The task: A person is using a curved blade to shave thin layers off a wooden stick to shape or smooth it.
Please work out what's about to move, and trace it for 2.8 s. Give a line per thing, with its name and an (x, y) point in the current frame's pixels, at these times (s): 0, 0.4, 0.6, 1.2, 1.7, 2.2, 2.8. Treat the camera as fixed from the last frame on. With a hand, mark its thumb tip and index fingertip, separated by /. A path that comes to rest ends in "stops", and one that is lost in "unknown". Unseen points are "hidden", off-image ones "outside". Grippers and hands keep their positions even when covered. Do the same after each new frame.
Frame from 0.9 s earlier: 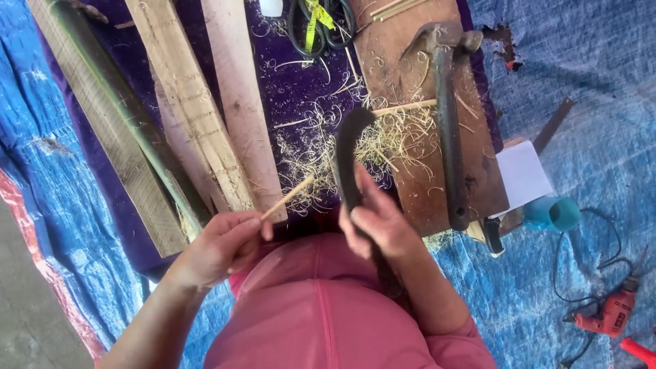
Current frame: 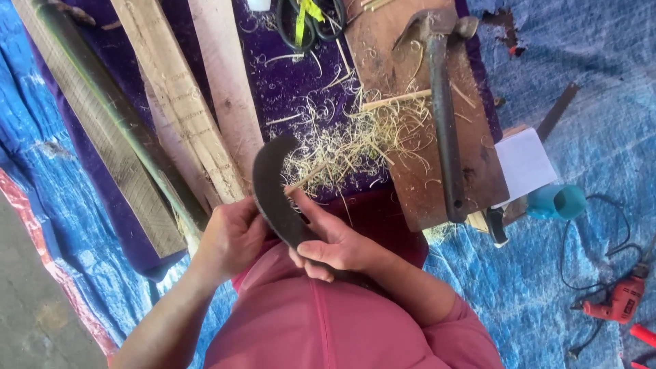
dark curved billhook blade: (284, 218) (300, 207) (283, 216) (292, 212) (352, 189) (306, 206) (325, 195)
thin wooden stick: (293, 188) (277, 198) (294, 192) (300, 192) (278, 202) (285, 207) (293, 200)
left hand: (273, 212)/(285, 214) (268, 210)/(282, 204) (276, 215)/(287, 220) (271, 215)/(284, 208) (251, 223)/(266, 211) (270, 218)/(286, 218) (277, 219)/(287, 206)
right hand: (301, 250)/(288, 185) (315, 234)/(311, 165) (301, 246)/(287, 183) (310, 240)/(292, 182) (349, 205)/(341, 154) (319, 228)/(304, 184) (324, 217)/(306, 189)

